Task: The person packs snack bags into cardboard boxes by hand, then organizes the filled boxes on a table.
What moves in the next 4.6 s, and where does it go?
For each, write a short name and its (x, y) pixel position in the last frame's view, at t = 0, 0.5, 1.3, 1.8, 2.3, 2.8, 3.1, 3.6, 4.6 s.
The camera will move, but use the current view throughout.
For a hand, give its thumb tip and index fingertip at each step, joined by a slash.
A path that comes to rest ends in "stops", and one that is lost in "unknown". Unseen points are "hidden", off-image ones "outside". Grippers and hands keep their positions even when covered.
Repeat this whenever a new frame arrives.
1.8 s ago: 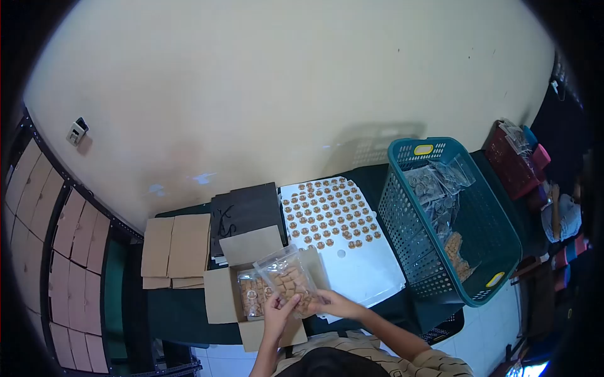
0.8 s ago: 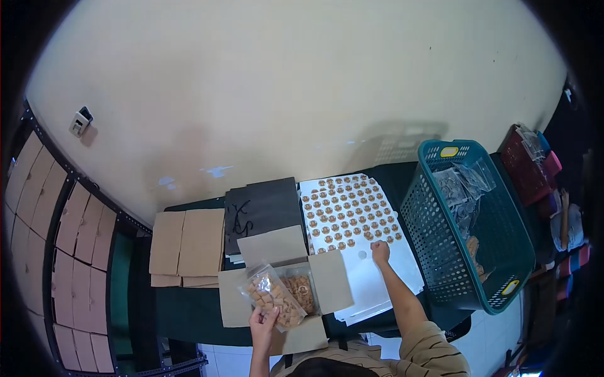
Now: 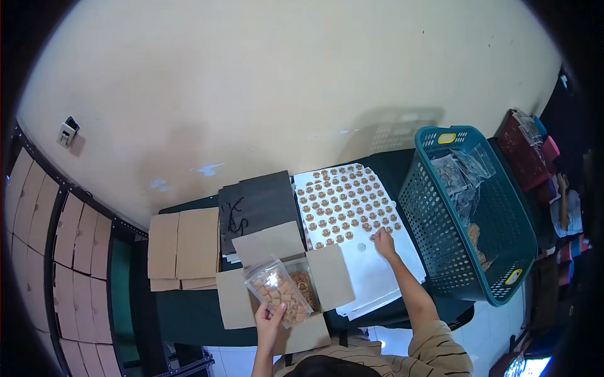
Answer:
clear bag of brown snacks: (280, 293) (293, 284) (297, 296) (289, 299) (287, 300) (290, 299) (287, 300) (296, 303) (299, 310)
round brown label sticker: (376, 236) (335, 272) (281, 331) (276, 331) (273, 333) (281, 329) (282, 330) (291, 334) (295, 341)
left hand: (282, 306)/(280, 304) (296, 299)/(289, 282) (288, 308)/(285, 293) (284, 310)/(282, 293) (280, 309)/(285, 299) (288, 309)/(286, 295) (285, 309)/(284, 293) (297, 316)/(291, 298) (298, 316)/(297, 317)
right hand: (376, 234)/(377, 234) (348, 262)/(349, 252) (301, 309)/(307, 299) (297, 309)/(302, 299) (295, 310)/(302, 301) (296, 310)/(306, 300) (306, 307)/(315, 283) (307, 312)/(309, 299) (306, 317)/(309, 303)

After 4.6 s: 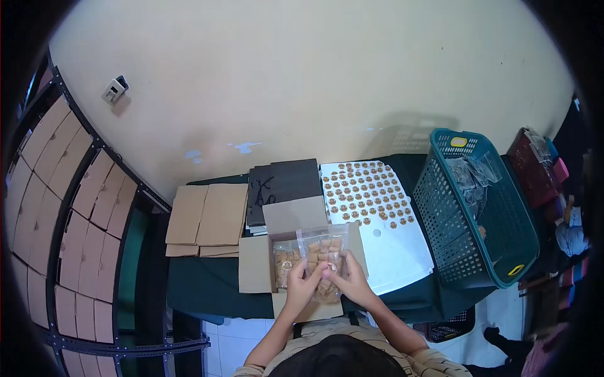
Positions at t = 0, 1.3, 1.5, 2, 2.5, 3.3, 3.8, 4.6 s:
clear bag of brown snacks: (325, 261) (327, 261) (325, 262) (326, 264) (328, 265) (316, 273) (305, 269) (316, 273)
left hand: (323, 265)/(321, 269) (324, 271)/(321, 262) (320, 263)/(318, 263) (321, 267)/(319, 270) (314, 266)/(316, 261) (307, 263)/(306, 264) (288, 252)/(286, 252) (314, 265)/(315, 263)
right hand: (330, 268)/(333, 256) (333, 263)/(333, 253) (324, 274)/(331, 252) (330, 274)/(333, 255) (333, 271)/(332, 254) (323, 273)/(327, 269) (327, 279)/(330, 278) (327, 270)/(332, 263)

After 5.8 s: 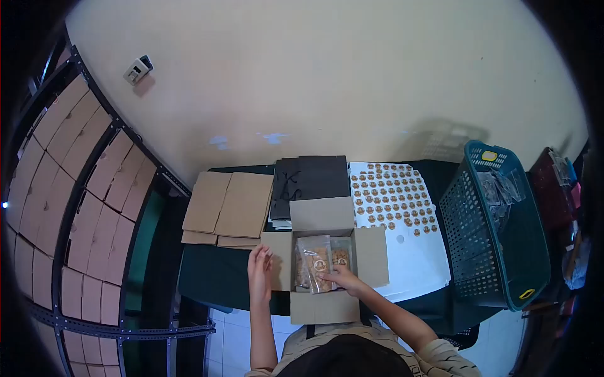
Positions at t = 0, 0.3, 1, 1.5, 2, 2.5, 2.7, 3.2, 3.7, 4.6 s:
clear bag of brown snacks: hidden hidden hidden (515, 266) (515, 266) (476, 283) (474, 282) (494, 270) (500, 267) (436, 243)
left hand: (263, 253)/(264, 245) (263, 271)/(264, 265) (308, 272)/(309, 268) (405, 250)/(404, 247) (438, 251)/(436, 248) (429, 255)/(428, 253) (422, 261)/(419, 258) (421, 263)/(419, 260) (469, 275)/(467, 260) (448, 253)/(443, 248)
right hand: (319, 276)/(319, 275) (303, 269)/(312, 273) (346, 270)/(350, 275) (516, 257)/(513, 255) (545, 245)/(544, 243) (477, 277)/(475, 269) (476, 277)/(474, 270) (507, 276)/(506, 266) (518, 282)/(528, 260) (448, 268)/(443, 261)

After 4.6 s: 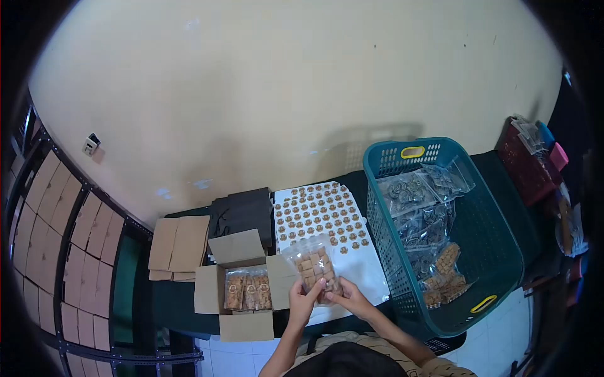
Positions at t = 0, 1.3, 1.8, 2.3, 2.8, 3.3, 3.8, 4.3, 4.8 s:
clear bag of brown snacks: (314, 269) (244, 277) (239, 280) (236, 281) (236, 281) (241, 280) (254, 281) (246, 287) (239, 289)
round brown label sticker: (356, 245) (356, 245) (356, 246) (357, 245) (356, 245) (307, 254) (246, 290) (234, 296) (233, 297)
left hand: (320, 280)/(318, 274) (244, 283)/(243, 278) (239, 286)/(236, 279) (236, 288)/(234, 283) (236, 288)/(235, 282) (240, 289)/(239, 280) (245, 289)/(250, 278) (234, 295)/(239, 284) (233, 299)/(235, 286)
right hand: (329, 295)/(325, 287) (344, 255)/(345, 251) (356, 250)/(359, 245) (356, 248)/(359, 245) (355, 248)/(357, 244) (314, 256)/(313, 255) (253, 291)/(256, 282) (240, 296)/(246, 290) (237, 298)/(243, 291)

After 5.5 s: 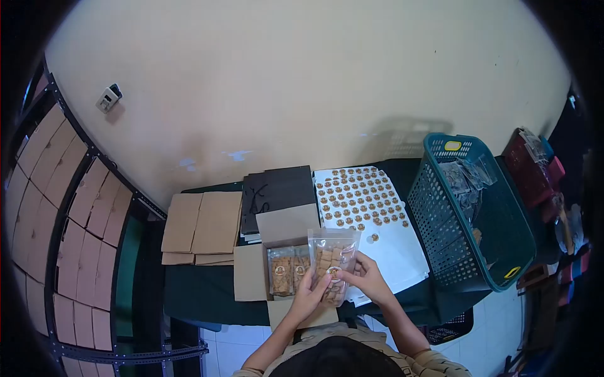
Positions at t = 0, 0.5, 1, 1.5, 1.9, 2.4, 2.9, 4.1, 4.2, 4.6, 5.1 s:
clear bag of brown snacks: (333, 266) (337, 268) (335, 265) (328, 262) (335, 262) (346, 258) (357, 242) (366, 243) stops
round brown label sticker: (334, 274) (338, 276) (337, 272) (331, 269) (336, 270) (349, 266) (360, 251) (369, 250) stops
left hand: (329, 277)/(326, 263) (337, 286)/(331, 267) (333, 276)/(331, 268) (324, 268)/(324, 264) (329, 273)/(330, 270) (343, 267)/(344, 263) (356, 248)/(353, 242) (364, 249)/(360, 246) (363, 246)/(359, 241) (359, 241)/(357, 236) (367, 248)/(363, 244)
right hand: (339, 276)/(342, 254) (337, 276)/(340, 259) (337, 269)/(340, 254) (332, 277)/(337, 255) (334, 280)/(342, 256) (353, 272)/(353, 255) (365, 251)/(366, 243) (372, 246)/(370, 238) (370, 247)/(371, 235) (372, 250)/(369, 234) (374, 238)/(372, 239)

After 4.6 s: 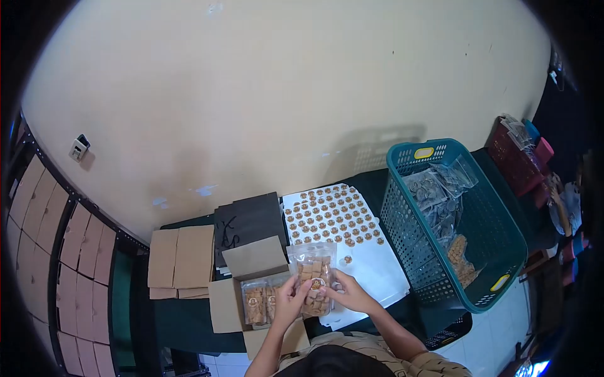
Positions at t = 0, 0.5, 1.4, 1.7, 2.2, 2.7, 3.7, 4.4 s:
clear bag of brown snacks: (314, 278) (319, 278) (297, 290) (297, 295) (294, 289) (292, 292) (275, 310) (228, 291)
round brown label sticker: (317, 285) (322, 286) (298, 296) (296, 297) (292, 299) (289, 300) hidden hidden
left hand: (309, 281)/(309, 275) (317, 288)/(314, 283) (271, 270)/(273, 272) (298, 283)/(297, 282) (284, 275)/(284, 276) (277, 273)/(276, 271) (268, 299)/(268, 300) (207, 274)/(217, 280)
right hand: (323, 290)/(320, 273) (325, 277)/(325, 276) (307, 296)/(311, 283) (317, 289)/(323, 269) (304, 288)/(313, 286) (311, 288)/(315, 290) (277, 307)/(284, 301) (263, 297)/(263, 288)

